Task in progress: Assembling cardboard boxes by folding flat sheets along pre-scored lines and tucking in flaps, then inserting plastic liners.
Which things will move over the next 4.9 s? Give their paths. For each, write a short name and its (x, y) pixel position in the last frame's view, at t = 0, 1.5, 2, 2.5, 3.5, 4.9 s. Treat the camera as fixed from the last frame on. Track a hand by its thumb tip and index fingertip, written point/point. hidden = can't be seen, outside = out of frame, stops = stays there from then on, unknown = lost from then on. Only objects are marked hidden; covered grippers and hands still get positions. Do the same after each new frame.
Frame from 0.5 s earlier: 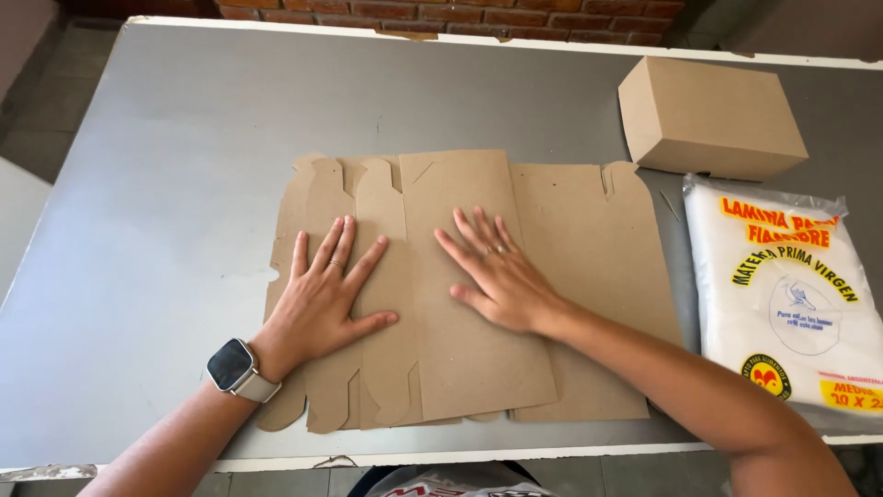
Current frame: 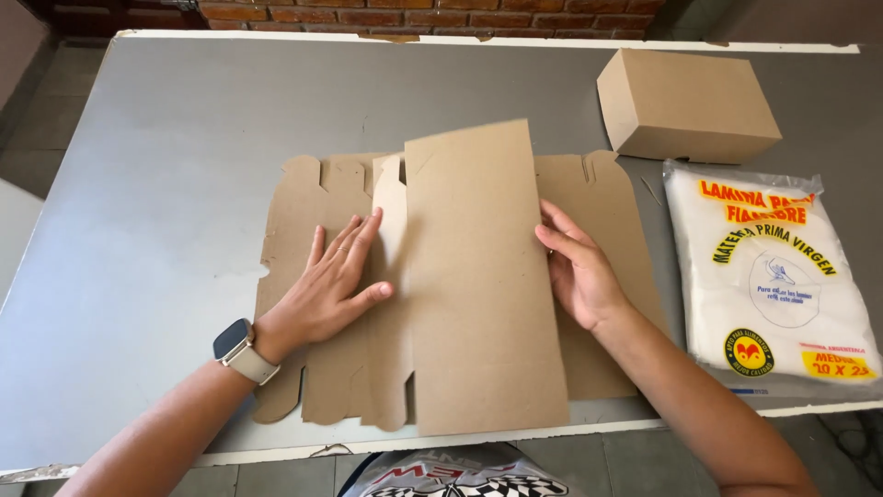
flat brown cardboard box blank: (448, 283) (442, 264) (446, 265) (435, 259) (547, 216) (473, 262)
left hand: (399, 289)/(381, 210) (435, 278)/(426, 215) (434, 282)/(430, 219) (429, 274)/(417, 210) (534, 223)/(484, 101) (401, 207)/(435, 114)
right hand: (537, 229)/(529, 197) (461, 146)/(473, 109) (457, 204)/(450, 161) (465, 332)/(463, 260) (641, 214)/(534, 213) (554, 221)/(536, 140)

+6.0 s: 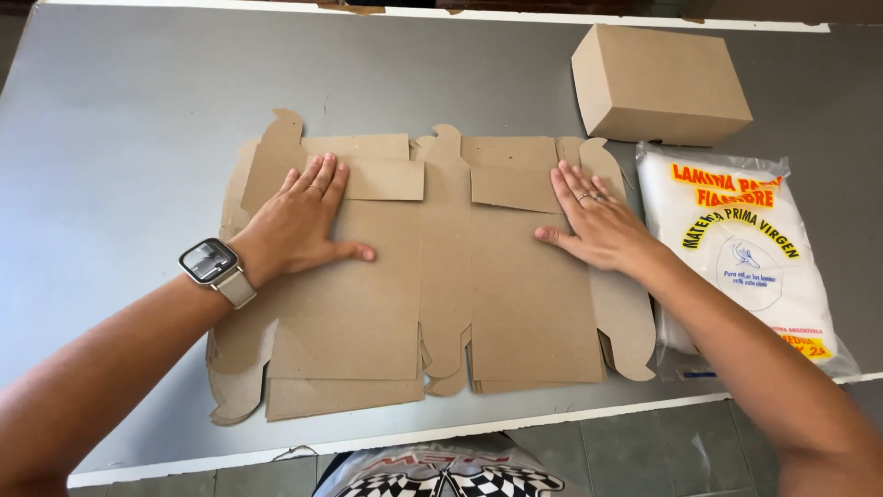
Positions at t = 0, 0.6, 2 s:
left hand: (377, 260)/(344, 169) (391, 233)/(353, 153) (266, 223)/(287, 169)
right hand: (531, 234)/(554, 174) (498, 220)/(504, 166) (639, 219)/(583, 184)

